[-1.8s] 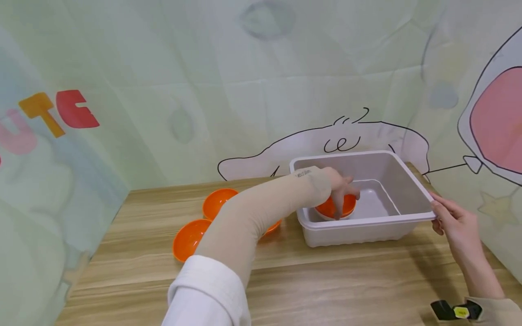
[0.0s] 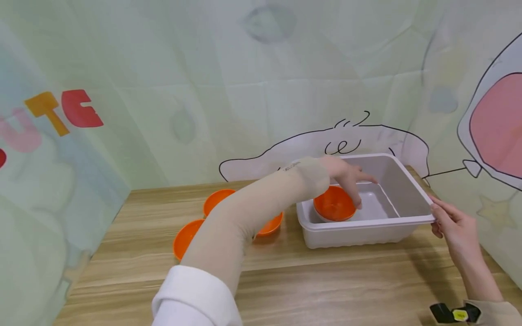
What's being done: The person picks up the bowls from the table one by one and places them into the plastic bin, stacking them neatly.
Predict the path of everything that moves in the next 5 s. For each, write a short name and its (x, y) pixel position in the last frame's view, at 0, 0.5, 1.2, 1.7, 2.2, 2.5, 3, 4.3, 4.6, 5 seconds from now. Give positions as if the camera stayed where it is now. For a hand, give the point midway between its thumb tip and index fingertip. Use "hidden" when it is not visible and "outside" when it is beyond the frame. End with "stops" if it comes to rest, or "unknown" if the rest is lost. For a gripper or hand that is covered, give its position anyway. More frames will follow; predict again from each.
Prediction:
left hand: (358, 195) (365, 202) (352, 200) (336, 195) (318, 196) (301, 194) (284, 197) (273, 211) stops

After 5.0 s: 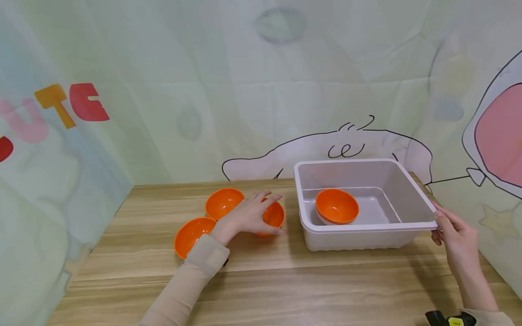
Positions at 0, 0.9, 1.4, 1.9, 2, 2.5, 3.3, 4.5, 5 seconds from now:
orange bowl: (265, 217) (265, 217) (266, 217) (266, 216) (266, 216) (266, 216) (265, 211) (267, 200) (268, 195)
left hand: (272, 211) (272, 215) (272, 216) (271, 215) (271, 215) (272, 215) (273, 210) (273, 200) (274, 196)

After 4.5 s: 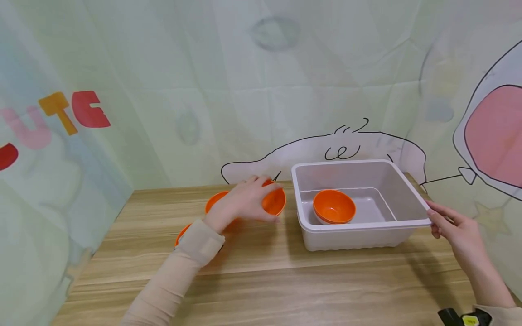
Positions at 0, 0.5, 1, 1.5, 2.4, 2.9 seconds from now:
orange bowl: (266, 200) (267, 195) (271, 190) (276, 185) (300, 185) hidden
left hand: (272, 202) (273, 197) (277, 194) (281, 187) (307, 188) unknown

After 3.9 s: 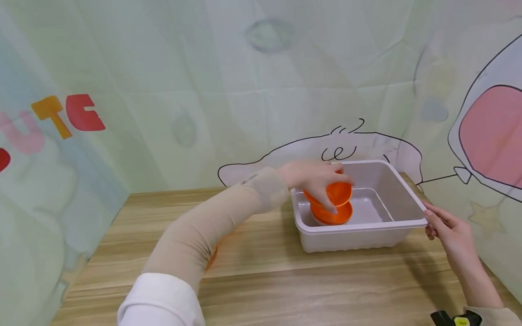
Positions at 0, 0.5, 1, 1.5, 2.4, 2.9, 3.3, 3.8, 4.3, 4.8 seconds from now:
orange bowl: (329, 190) (332, 193) (333, 196) (336, 200) (335, 204) stops
left hand: (333, 199) (337, 200) (340, 202) (342, 207) (338, 211) (336, 212) (336, 213) (336, 213) (339, 212) (346, 205)

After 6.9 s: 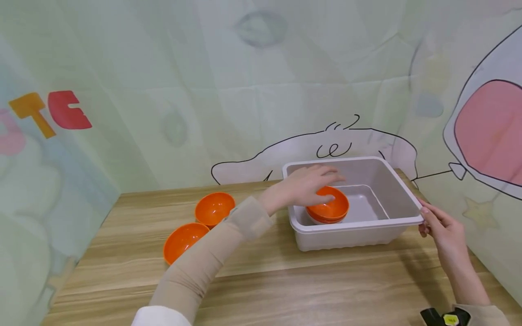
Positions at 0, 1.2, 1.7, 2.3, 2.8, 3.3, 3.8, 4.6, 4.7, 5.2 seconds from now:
left hand: (328, 188) (298, 180) (280, 188) (264, 195) (248, 199) (237, 202) (232, 203) (225, 204) (224, 204) unknown

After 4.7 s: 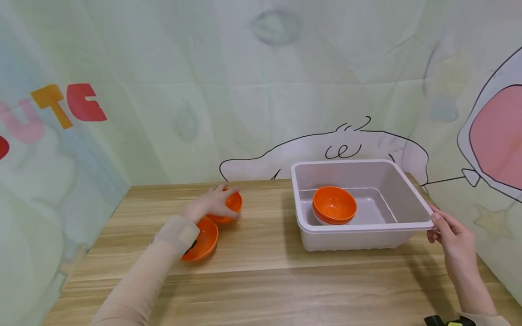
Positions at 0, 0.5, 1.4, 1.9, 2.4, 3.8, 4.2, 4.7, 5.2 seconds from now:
orange bowl: (223, 206) (224, 205) (227, 203) (235, 200) (243, 199) (272, 183) (287, 177) (301, 173) hidden

